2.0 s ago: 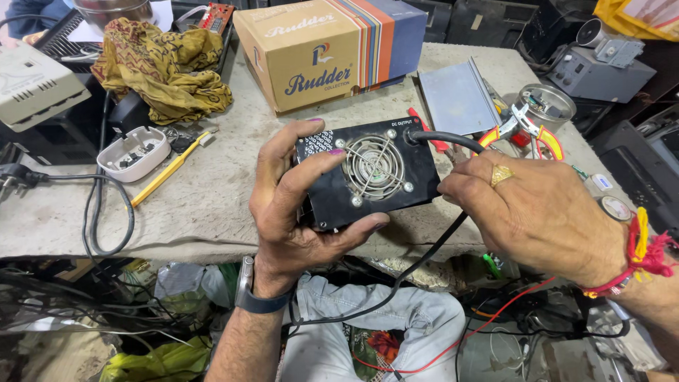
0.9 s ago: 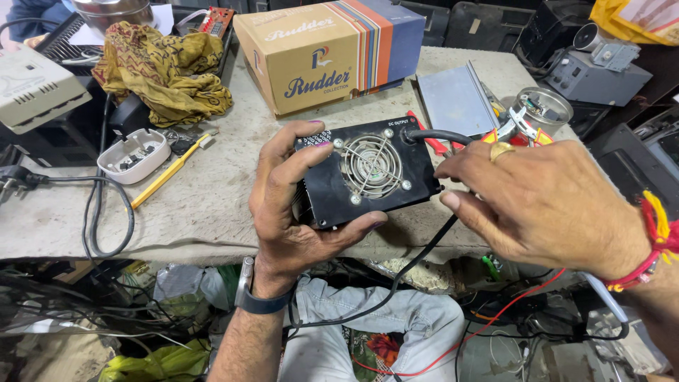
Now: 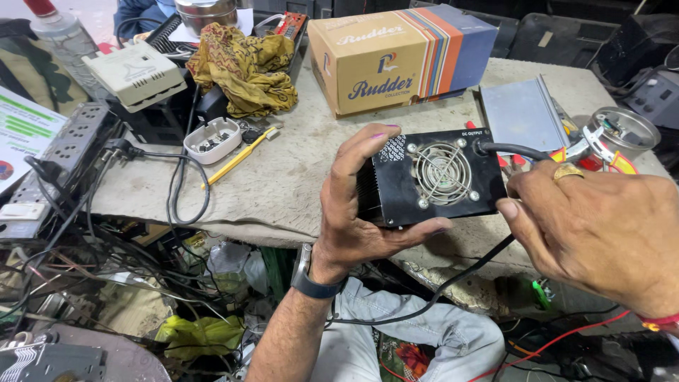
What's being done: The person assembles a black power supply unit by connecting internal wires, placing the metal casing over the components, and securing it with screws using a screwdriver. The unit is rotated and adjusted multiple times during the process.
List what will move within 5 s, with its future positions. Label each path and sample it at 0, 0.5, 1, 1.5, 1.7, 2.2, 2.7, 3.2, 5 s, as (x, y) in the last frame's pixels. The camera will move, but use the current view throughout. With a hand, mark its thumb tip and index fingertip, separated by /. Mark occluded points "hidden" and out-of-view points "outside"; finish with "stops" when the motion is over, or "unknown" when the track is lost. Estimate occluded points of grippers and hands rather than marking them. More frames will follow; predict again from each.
black power supply unit: (433, 176) (457, 175) (448, 177) (434, 180) (430, 187) (402, 196) (399, 192) (416, 178) (395, 198)
left hand: (444, 223)/(381, 136) (438, 231)/(353, 140) (433, 233)/(357, 166) (450, 220)/(396, 172) (441, 230)/(397, 170) (421, 243)/(387, 172) (429, 233)/(397, 179) (438, 243)/(395, 186) (428, 272)/(407, 219)
right hand: (504, 206)/(534, 198) outside/(650, 150) (437, 153)/(439, 153) (519, 249)/(525, 240) (435, 257)/(437, 244) (419, 247)/(426, 237) (405, 239)/(438, 253) (410, 245)/(436, 251) outside/(625, 371)

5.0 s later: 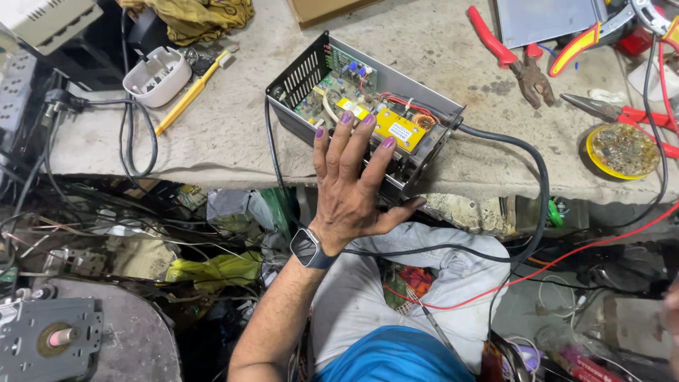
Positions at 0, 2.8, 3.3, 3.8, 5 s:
black power supply unit: (366, 115) (355, 106) stops
red-handled screwdriver: hidden (504, 276) (573, 220) (619, 147) (558, 62)
left hand: (421, 196)/(390, 139) (638, 347)/(674, 352) (392, 213)/(385, 210) (388, 206)/(392, 211) (549, 243)/(552, 229)
right hand: (605, 300)/(639, 277) (500, 289)/(531, 274) (586, 247)/(613, 236) (613, 175)/(644, 163) (513, 248)/(512, 254)

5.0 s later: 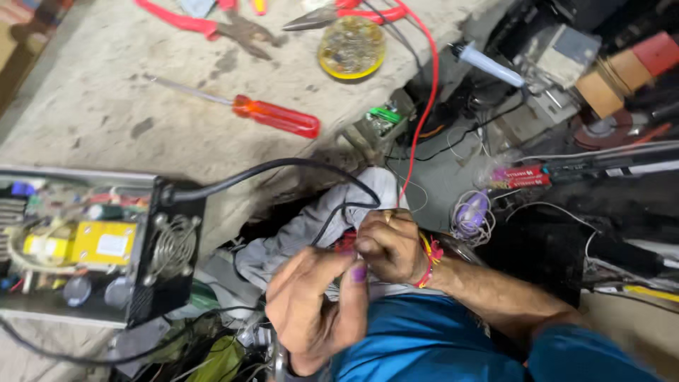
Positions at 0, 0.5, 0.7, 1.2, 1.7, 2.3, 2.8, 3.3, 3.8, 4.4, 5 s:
black power supply unit: (90, 246) (90, 246) (90, 246) (90, 246) (90, 246) (90, 246) (90, 246) (90, 246) (90, 246) (90, 246) (131, 239)
left hand: (356, 258)/(345, 253) (420, 27)/outside outside outside outside outside outside outside (452, 5)/outside (258, 312)/(270, 305) (226, 333)/(254, 303)
right hand: (360, 239)/(365, 242) (437, 130)/(442, 115) (417, 99)/(421, 88) (417, 116)/(421, 110) (406, 104)/(409, 101) (423, 113)/(425, 111) (434, 119)/(436, 120) (435, 121)/(435, 123) (487, 141)/(484, 151) (231, 211)/(240, 199) (255, 233)/(280, 229)

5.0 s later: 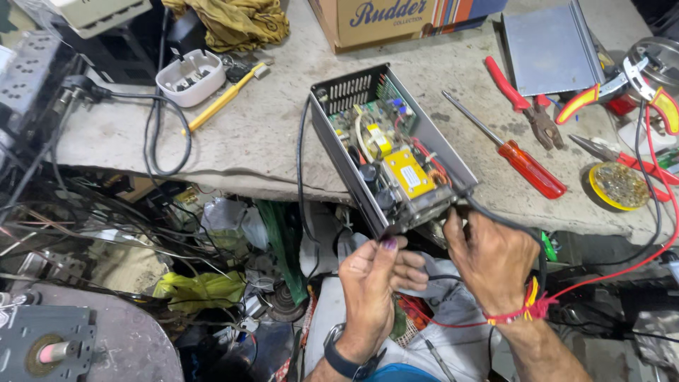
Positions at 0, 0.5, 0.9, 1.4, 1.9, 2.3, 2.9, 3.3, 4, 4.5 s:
black power supply unit: (390, 152) (399, 162) (399, 159) (400, 160) (397, 159) (401, 158) (402, 159) (397, 159) (380, 150) (372, 151)
left hand: (390, 243)/(406, 247) (382, 256)/(392, 259) (385, 254)/(399, 254) (385, 254)/(400, 257) (389, 251)/(396, 257) (383, 253)/(400, 256) (387, 252)/(394, 257) (378, 252)/(398, 254) (382, 246)/(399, 251) (425, 274)/(438, 274)
right hand: (453, 212)/(467, 224) (456, 220)/(463, 219) (462, 215)/(463, 212) (464, 217)/(467, 214) (463, 215)/(468, 207) (461, 216)/(469, 210) (463, 219)/(475, 209) (459, 218)/(469, 211) stops

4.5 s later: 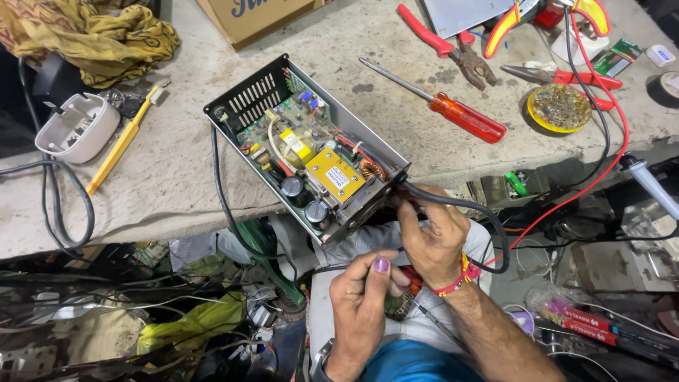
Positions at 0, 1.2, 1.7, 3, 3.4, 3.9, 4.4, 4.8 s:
black power supply unit: (304, 149) (304, 154) (309, 151) (322, 174) (328, 181) (322, 166) (326, 167) (330, 155)
metal casing cover: (467, 14) (467, 14) (467, 14) (467, 14) (467, 14) (467, 14) outside outside
left hand: (383, 265)/(397, 258) (398, 316)/(369, 301) (325, 266)/(322, 240) (352, 293)/(320, 269) (343, 248)/(343, 236) (380, 315)/(375, 289) (373, 273)/(374, 275) (370, 263)/(370, 266)
right hand: (405, 201)/(408, 188) (421, 289)/(409, 284) (383, 114)/(378, 101) (466, 223)/(447, 207) (467, 251)/(445, 247) (503, 168)/(479, 158) (485, 38)/outside outside

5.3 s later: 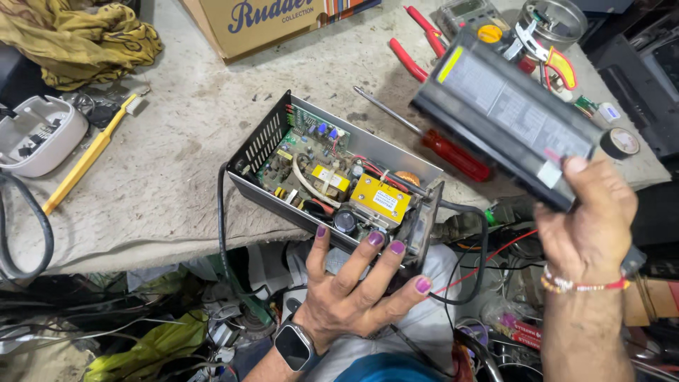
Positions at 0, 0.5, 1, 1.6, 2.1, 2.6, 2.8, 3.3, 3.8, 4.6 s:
black power supply unit: (334, 183) (339, 185) (346, 185) (350, 187) (341, 183) (344, 195) (336, 196) (340, 193) (355, 201) (360, 202)
metal casing cover: (507, 117) (475, 159) (507, 131) (449, 140) (397, 193) (385, 201) (382, 199) (375, 197) (377, 199) (351, 219)
left hand: (419, 292)/(427, 277) (414, 289)/(427, 276) (398, 277)/(417, 254) (411, 274)/(431, 248) (421, 273)/(438, 244) (394, 272)/(404, 253) (424, 299)/(430, 273) (454, 327)/(466, 298) (320, 232)/(268, 155) (324, 228)/(308, 174)
right hand: (579, 165)/(568, 148) (498, 212)/(524, 145) (574, 194)/(514, 129) (553, 179)/(492, 137) (489, 246)/(436, 152) (479, 255)/(419, 154) (474, 249)/(413, 150) (469, 243)/(395, 148) (476, 243)/(398, 154) (483, 252)/(393, 165)

